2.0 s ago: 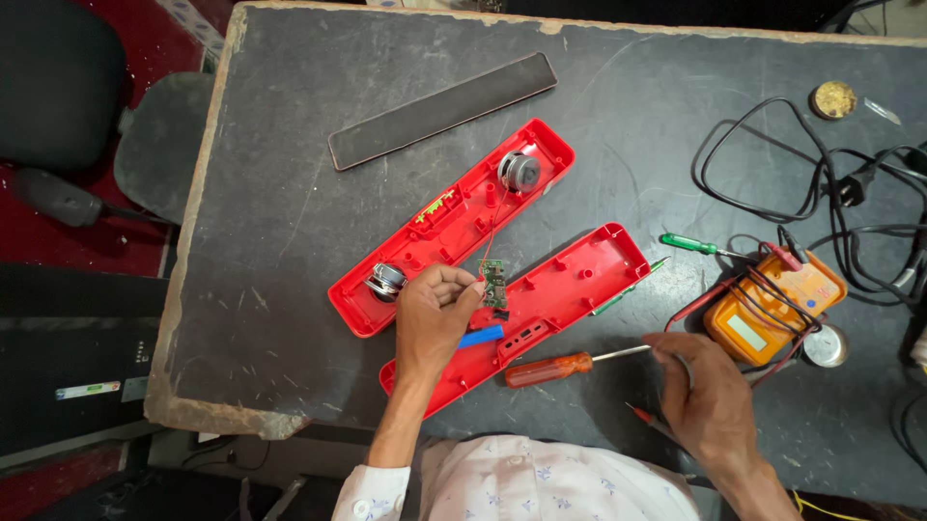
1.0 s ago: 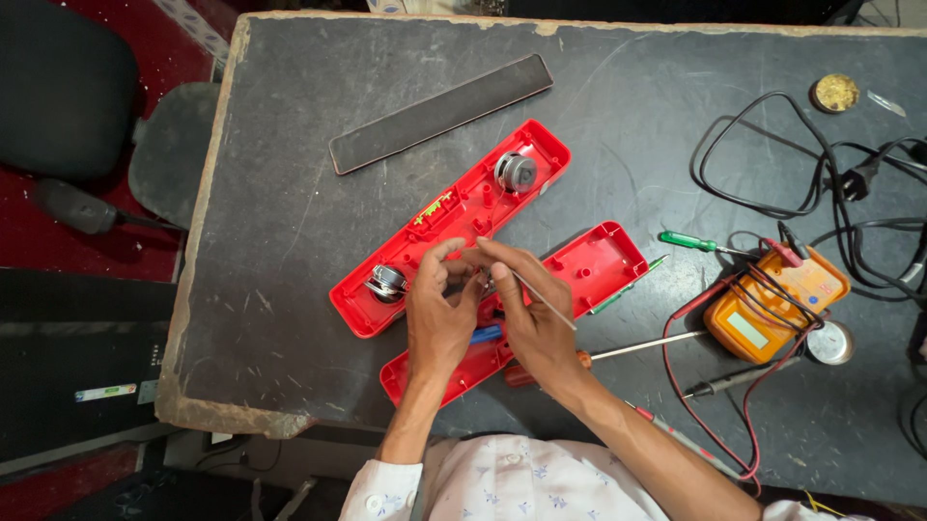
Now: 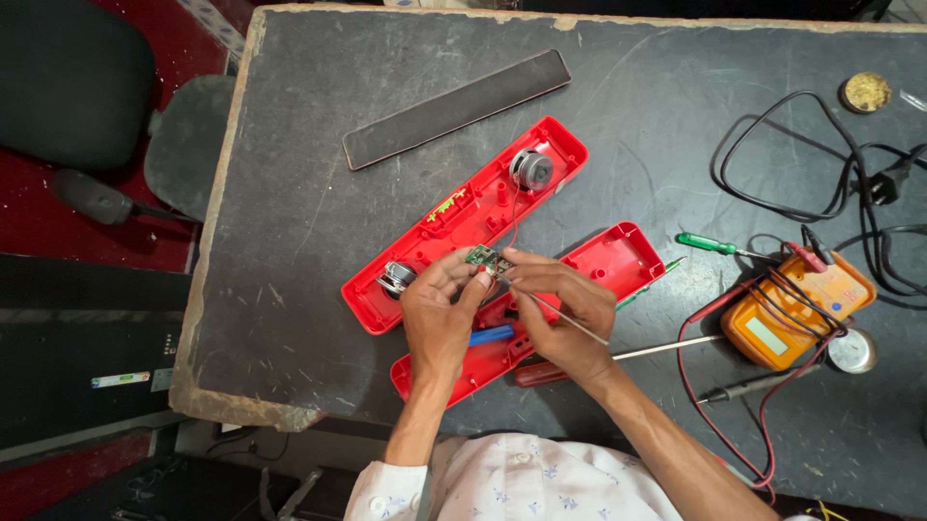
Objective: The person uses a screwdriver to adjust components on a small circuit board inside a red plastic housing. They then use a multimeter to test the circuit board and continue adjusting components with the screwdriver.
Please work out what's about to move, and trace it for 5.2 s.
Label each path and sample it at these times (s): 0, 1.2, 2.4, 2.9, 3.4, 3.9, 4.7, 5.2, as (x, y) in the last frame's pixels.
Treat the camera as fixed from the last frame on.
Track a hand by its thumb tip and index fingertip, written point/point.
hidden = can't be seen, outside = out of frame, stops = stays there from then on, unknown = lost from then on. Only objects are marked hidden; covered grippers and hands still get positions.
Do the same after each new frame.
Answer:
flat metal tweezers: (559, 313) (549, 332) (546, 343) (543, 346) (562, 301) (549, 338) (552, 325) (561, 312)
right hand: (515, 288)/(517, 283) (509, 293)/(514, 297) (497, 295)/(508, 303) (494, 298)/(504, 305) (509, 284)/(519, 281) (496, 291)/(509, 297) (502, 293)/(508, 296) (506, 287)/(520, 293)

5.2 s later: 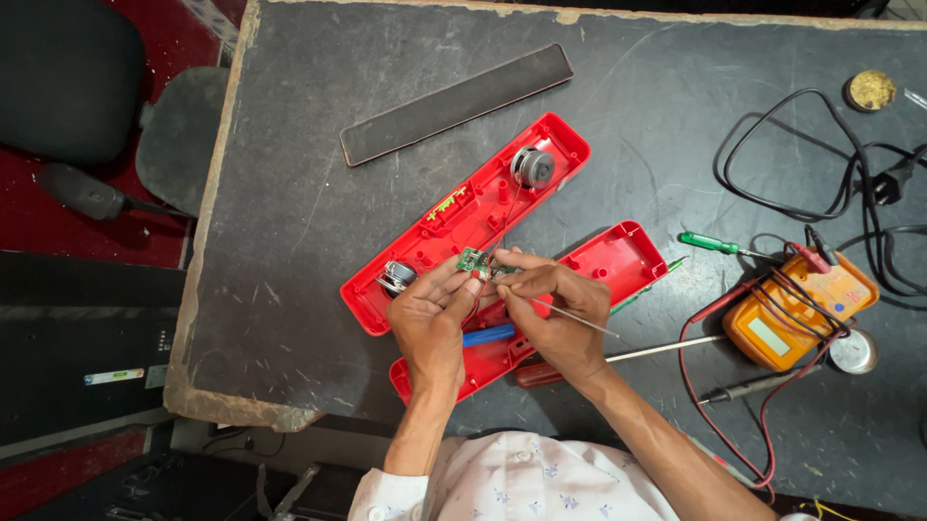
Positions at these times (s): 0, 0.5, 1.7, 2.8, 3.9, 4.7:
flat metal tweezers: (562, 311) (559, 319) (550, 333) (551, 334) (554, 328) (548, 359)
right hand: (506, 286)/(520, 292) (501, 289)/(517, 296) (494, 294)/(508, 298) (497, 299)/(510, 303) (497, 293)/(510, 299) (496, 302)/(514, 316)

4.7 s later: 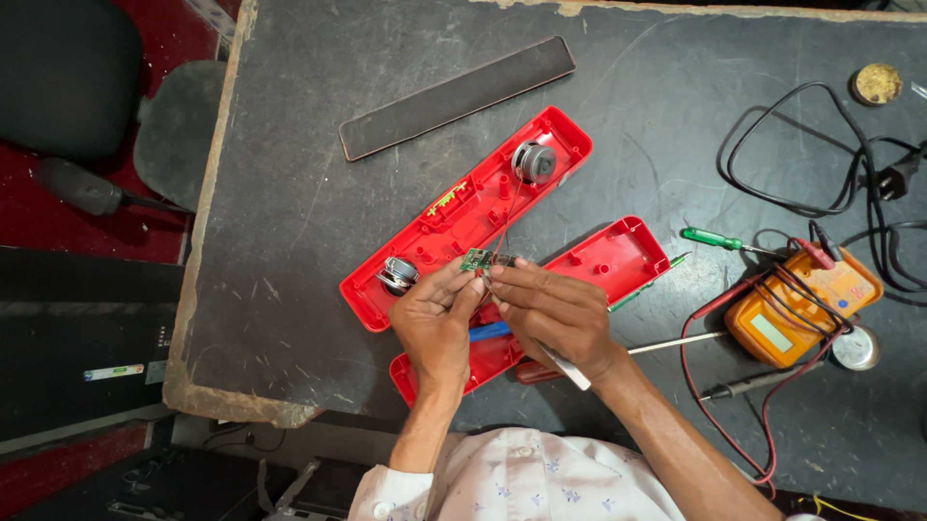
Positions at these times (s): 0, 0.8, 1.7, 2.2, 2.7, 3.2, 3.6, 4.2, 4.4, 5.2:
flat metal tweezers: (552, 355) (560, 324) (553, 308) (553, 310) (596, 262) (551, 240) (553, 225) stops
left hand: (478, 282)/(462, 256) (476, 284)/(461, 257) (478, 284)/(462, 253) (479, 285)/(459, 256) (469, 279)/(470, 275) (468, 280)/(473, 272) (476, 277)/(479, 272) (483, 276)/(474, 263) (483, 275)/(474, 260) (485, 273)/(480, 265)
right hand: (497, 297)/(517, 311) (502, 294)/(511, 296) (502, 285)/(513, 288) (506, 286)/(515, 288) (557, 285)/(561, 263) (568, 263)/(578, 257) (491, 267)/(485, 244) (499, 265)/(492, 245) (499, 263)/(494, 243) (502, 269)/(497, 253)

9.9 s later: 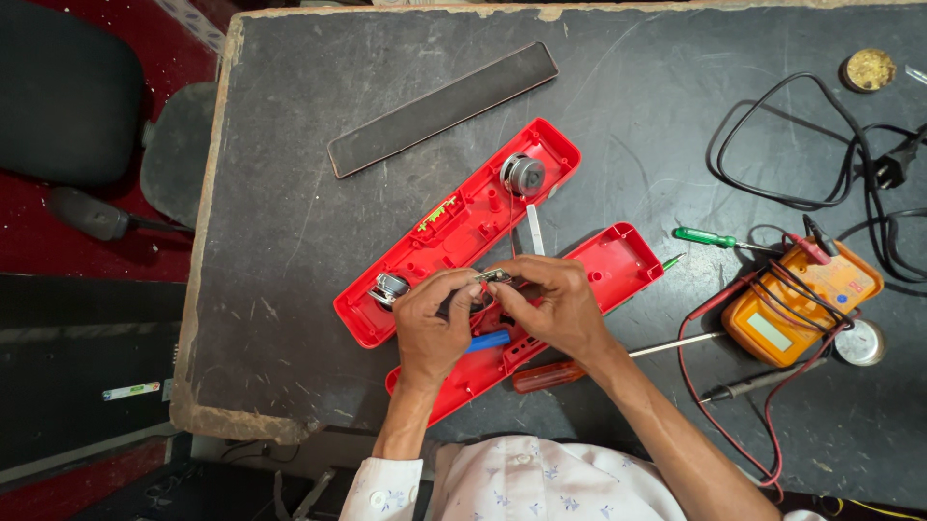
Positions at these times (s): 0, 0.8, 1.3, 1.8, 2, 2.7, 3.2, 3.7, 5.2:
right hand: (498, 285)/(492, 274) (495, 282)/(494, 246) (500, 279)/(498, 241) (494, 299)/(494, 286) (496, 294)/(496, 281) (499, 291)/(501, 286) (494, 298)/(501, 284) (495, 295)/(501, 279) (495, 282)/(495, 254)

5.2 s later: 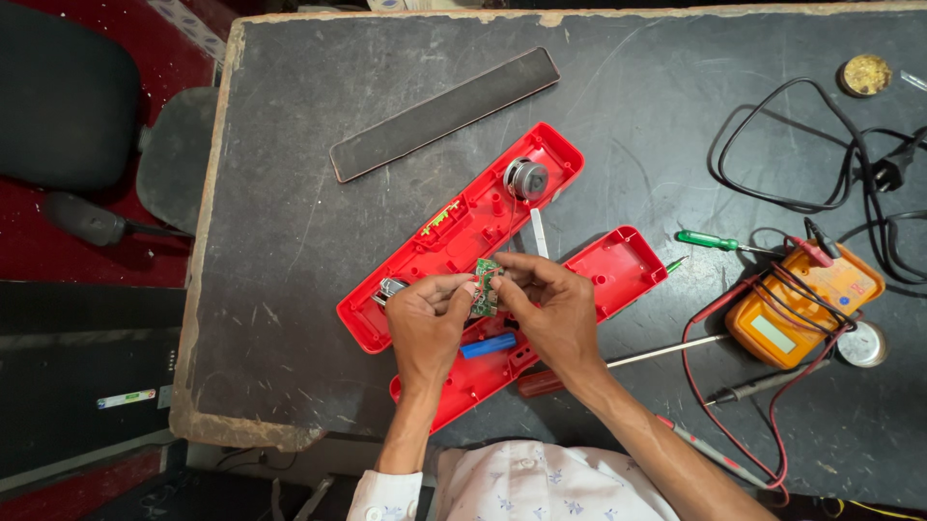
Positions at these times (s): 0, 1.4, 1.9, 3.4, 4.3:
small green circuit board: (485, 288) (489, 266) stops
flat metal tweezers: (539, 236) (558, 228) (555, 218) stops
left hand: (470, 286)/(471, 275) (479, 289)/(486, 267) (484, 284)/(484, 272) (486, 278)/(482, 251) (504, 282)/(487, 245)
right hand: (497, 283)/(497, 255) (540, 243)/(558, 216) (534, 232)/(550, 209) (525, 244)/(553, 205) (522, 243)/(549, 206)

